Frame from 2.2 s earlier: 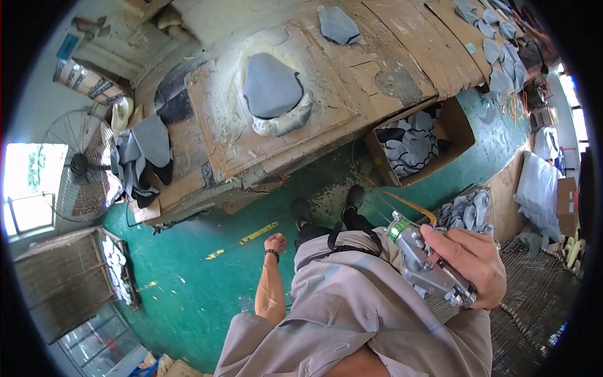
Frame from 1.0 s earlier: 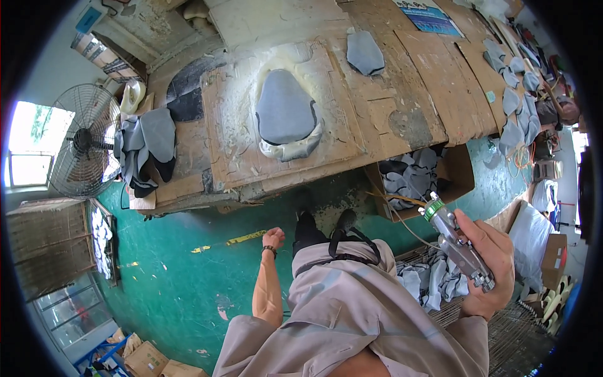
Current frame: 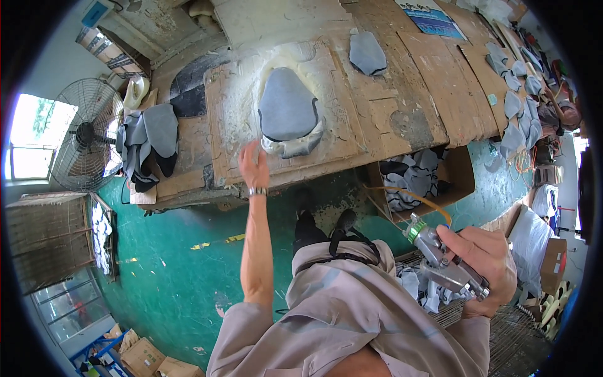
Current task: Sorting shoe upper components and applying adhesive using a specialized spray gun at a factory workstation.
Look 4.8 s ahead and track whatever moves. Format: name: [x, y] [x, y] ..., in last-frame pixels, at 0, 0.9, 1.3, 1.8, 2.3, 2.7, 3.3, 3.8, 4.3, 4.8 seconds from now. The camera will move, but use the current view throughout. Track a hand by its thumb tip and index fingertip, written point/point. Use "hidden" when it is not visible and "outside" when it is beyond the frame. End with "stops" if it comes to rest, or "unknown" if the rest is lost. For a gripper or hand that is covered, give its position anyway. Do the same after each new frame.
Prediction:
metal spray gun with green collar: [443, 260] [483, 235] [483, 190] [468, 198] [477, 219] [477, 252] [437, 270] [350, 298] [257, 311] [192, 312]
gray shoe upper with black trim: [286, 105] [286, 102] [313, 52] [393, 40] [395, 61] stops
gray shoe upper with black trim: hidden hidden [296, 94] [296, 94] [296, 94] [287, 104] stops
left hand: [263, 154]/[256, 142] [266, 122]/[266, 115] [302, 30]/[300, 25] [387, 49]/[381, 39] [299, 117]/[292, 102] [274, 129]/[266, 120] [273, 125]/[269, 116] [244, 204]/[244, 197] [250, 245]/[252, 246] [251, 235]/[254, 235]
right hand: [444, 267]/[445, 221] [482, 246]/[491, 202] [489, 213]/[485, 168] [466, 222]/[474, 178] [477, 239]/[480, 194] [472, 270]/[484, 222] [428, 287]/[443, 245] [341, 313]/[359, 269] [258, 320]/[261, 280] [205, 322]/[176, 281]

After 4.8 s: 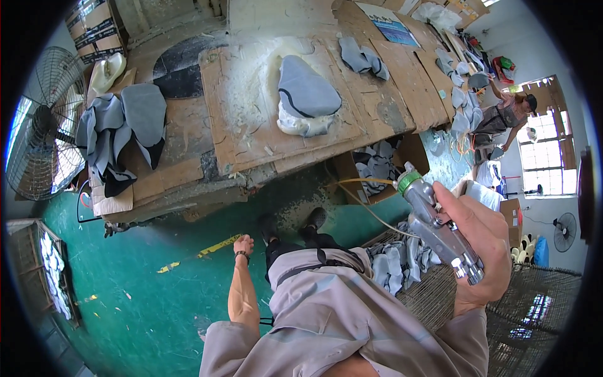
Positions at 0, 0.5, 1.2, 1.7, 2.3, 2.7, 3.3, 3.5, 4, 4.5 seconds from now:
metal spray gun with green collar: [437, 226] [433, 261] [472, 207] [477, 185] [482, 160] [480, 161] [477, 192] [478, 190] [480, 185] [485, 154]
gray shoe upper with black trim: [307, 88] [307, 88] [307, 88] [307, 89] [307, 88] [307, 88] [307, 88] [307, 88] [303, 87] [295, 90]
left hand: [248, 234]/[248, 235] [252, 245]/[252, 245] [295, 105]/[291, 93] [287, 98]/[284, 91] [263, 222]/[258, 218] [268, 246]/[264, 244] [274, 152]/[270, 147] [286, 117]/[279, 108] [295, 95]/[294, 91] [290, 108]/[287, 102]
right hand: [437, 238]/[443, 178] [441, 266]/[441, 221] [471, 221]/[474, 184] [475, 197]/[476, 164] [486, 163]/[477, 148] [481, 169]/[477, 146] [483, 198]/[478, 168] [481, 197]/[478, 172] [486, 193]/[474, 174] [483, 164]/[483, 137]

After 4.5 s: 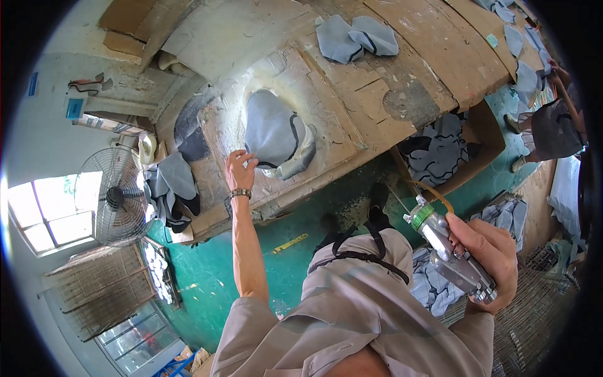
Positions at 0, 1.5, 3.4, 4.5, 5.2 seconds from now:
metal spray gun with green collar: [450, 252] [454, 235] [212, 319] [380, 306] [408, 251]
gray shoe upper with black trim: [270, 128] [412, 36] stops
left hand: [255, 162]/[252, 157] [404, 176]/[405, 169] [293, 253]/[296, 251] [299, 249]/[300, 247] [304, 251]/[304, 249]
right hand: [447, 266]/[455, 210] [452, 256]/[460, 200] [224, 330]/[196, 302] [380, 320]/[383, 285] [409, 300]/[417, 210]

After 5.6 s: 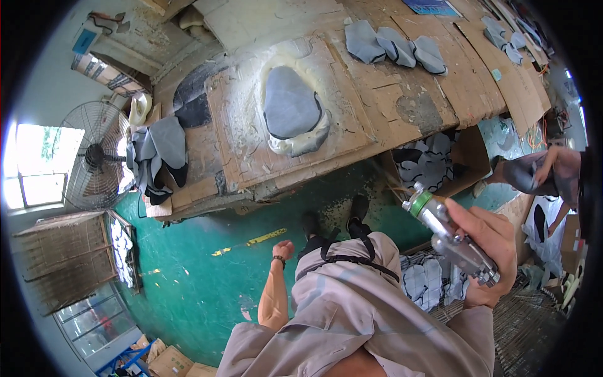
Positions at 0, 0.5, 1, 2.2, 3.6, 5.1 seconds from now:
metal spray gun with green collar: [450, 236] [452, 249] [448, 270] [475, 244] [333, 265] [320, 325]
gray shoe upper with black trim: [291, 102] [291, 102] [293, 99] [407, 87] stops
left hand: [291, 241]/[291, 240] [281, 144]/[274, 133] [277, 112]/[274, 109] [406, 128]/[403, 109] [281, 231]/[282, 230] [276, 245]/[278, 243]
right hand: [444, 253]/[449, 204] [441, 266]/[453, 220] [451, 280]/[448, 247] [471, 264]/[486, 222] [339, 278]/[332, 222] [333, 339]/[321, 298]

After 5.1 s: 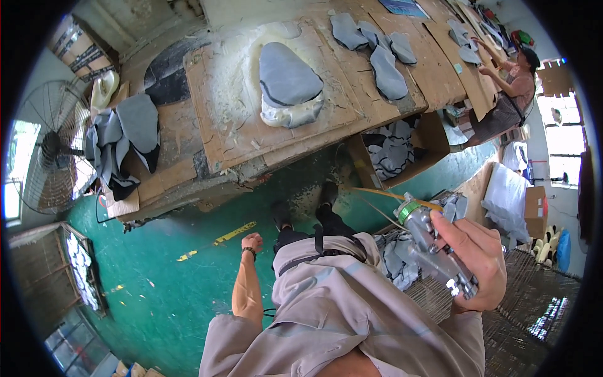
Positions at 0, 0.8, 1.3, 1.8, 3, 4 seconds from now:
metal spray gun with green collar: [433, 247] [488, 157] [482, 144] [484, 146] [488, 167] [488, 182]
gray shoe upper with black trim: [288, 74] [288, 74] [288, 74] [288, 74] [294, 69] [366, 69]
left hand: [258, 235]/[259, 233] [274, 211]/[272, 211] [276, 223]/[275, 222] [272, 219]/[271, 218] [275, 83]/[271, 79] [357, 90]/[349, 77]
right hand: [442, 262]/[440, 208] [485, 166]/[487, 132] [481, 154]/[479, 117] [481, 158]/[482, 118] [491, 180]/[488, 139] [497, 206]/[486, 165]

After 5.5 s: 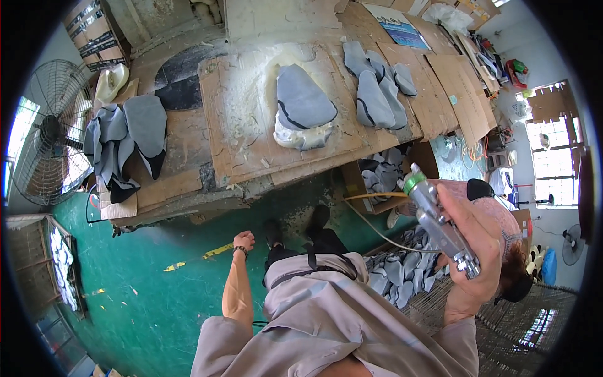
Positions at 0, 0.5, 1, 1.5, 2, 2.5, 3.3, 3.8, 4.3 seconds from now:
metal spray gun with green collar: [439, 222] [391, 267] [394, 306] [458, 251] [483, 203] [489, 186] [488, 171] [480, 175] [486, 192]
gray shoe upper with black trim: [304, 97] [304, 97] [304, 97] [304, 97] [304, 97] [312, 97] [330, 92] stops
left hand: [250, 234]/[251, 231] [250, 256]/[251, 252] [249, 247]/[251, 243] [256, 238]/[256, 234] [296, 115]/[288, 104] [286, 121]/[278, 109] [254, 206]/[250, 202] [270, 255]/[269, 253] [261, 184]/[259, 181]
right hand: [444, 233]/[445, 186] [399, 278]/[407, 216] [405, 319]/[401, 276] [456, 270]/[462, 226] [485, 212]/[483, 188] [486, 193]/[490, 166] [493, 177]/[485, 151] [479, 185]/[479, 152] [490, 196]/[485, 173]

